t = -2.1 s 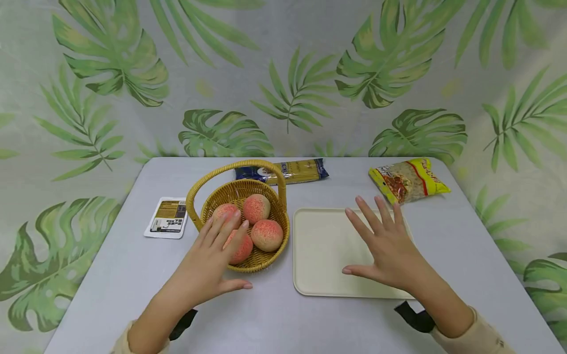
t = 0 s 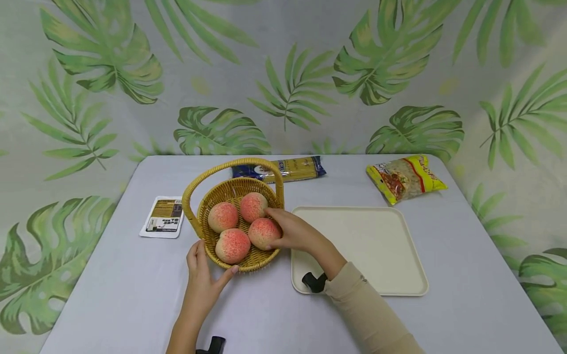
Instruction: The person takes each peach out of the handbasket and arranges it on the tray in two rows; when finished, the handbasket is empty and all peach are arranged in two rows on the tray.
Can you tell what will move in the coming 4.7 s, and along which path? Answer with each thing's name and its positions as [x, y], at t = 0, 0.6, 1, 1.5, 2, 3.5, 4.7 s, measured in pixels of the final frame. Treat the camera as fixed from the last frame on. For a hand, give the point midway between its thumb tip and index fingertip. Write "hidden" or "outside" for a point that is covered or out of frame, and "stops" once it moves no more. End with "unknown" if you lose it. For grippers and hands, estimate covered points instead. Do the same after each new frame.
pink peach: [264, 233] [263, 234] [264, 233] [280, 221] [321, 217] stops
right hand: [269, 226] [266, 231] [267, 229] [285, 221] [325, 214] [274, 219] [243, 232]

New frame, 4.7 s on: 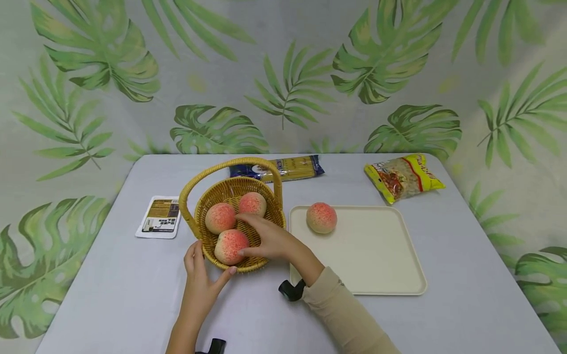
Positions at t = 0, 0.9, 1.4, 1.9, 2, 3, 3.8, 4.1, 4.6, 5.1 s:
pink peach: [231, 247] [232, 247] [232, 243] [265, 222] [287, 214] [361, 219] stops
right hand: [241, 232] [233, 243] [235, 239] [268, 221] [290, 215] [363, 212] [369, 210] [364, 202] [293, 206] [258, 211]

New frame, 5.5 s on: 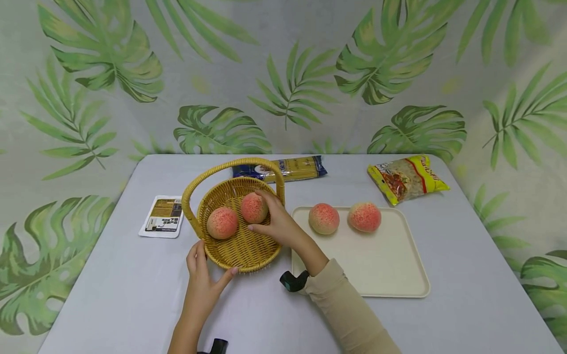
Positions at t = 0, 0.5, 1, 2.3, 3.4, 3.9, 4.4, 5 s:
pink peach: [253, 207] [253, 207] [251, 208] [292, 228] [327, 262] stops
right hand: [256, 207] [252, 204] [250, 206] [296, 225] [329, 259] [332, 246] [275, 225] [246, 215]

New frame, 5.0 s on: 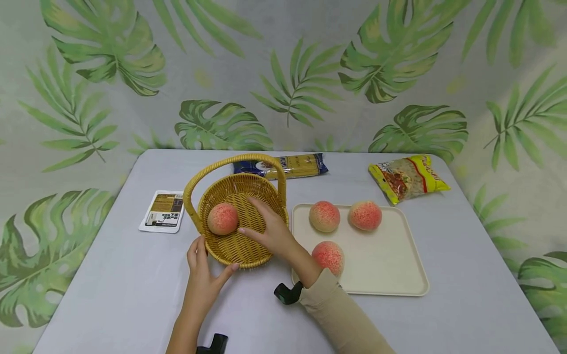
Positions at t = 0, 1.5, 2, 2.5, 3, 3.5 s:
pink peach: [222, 218] [223, 219] [223, 219] [233, 215] [297, 228] [362, 246]
right hand: [247, 211] [223, 216] [224, 215] [233, 213] [299, 227] [365, 244]

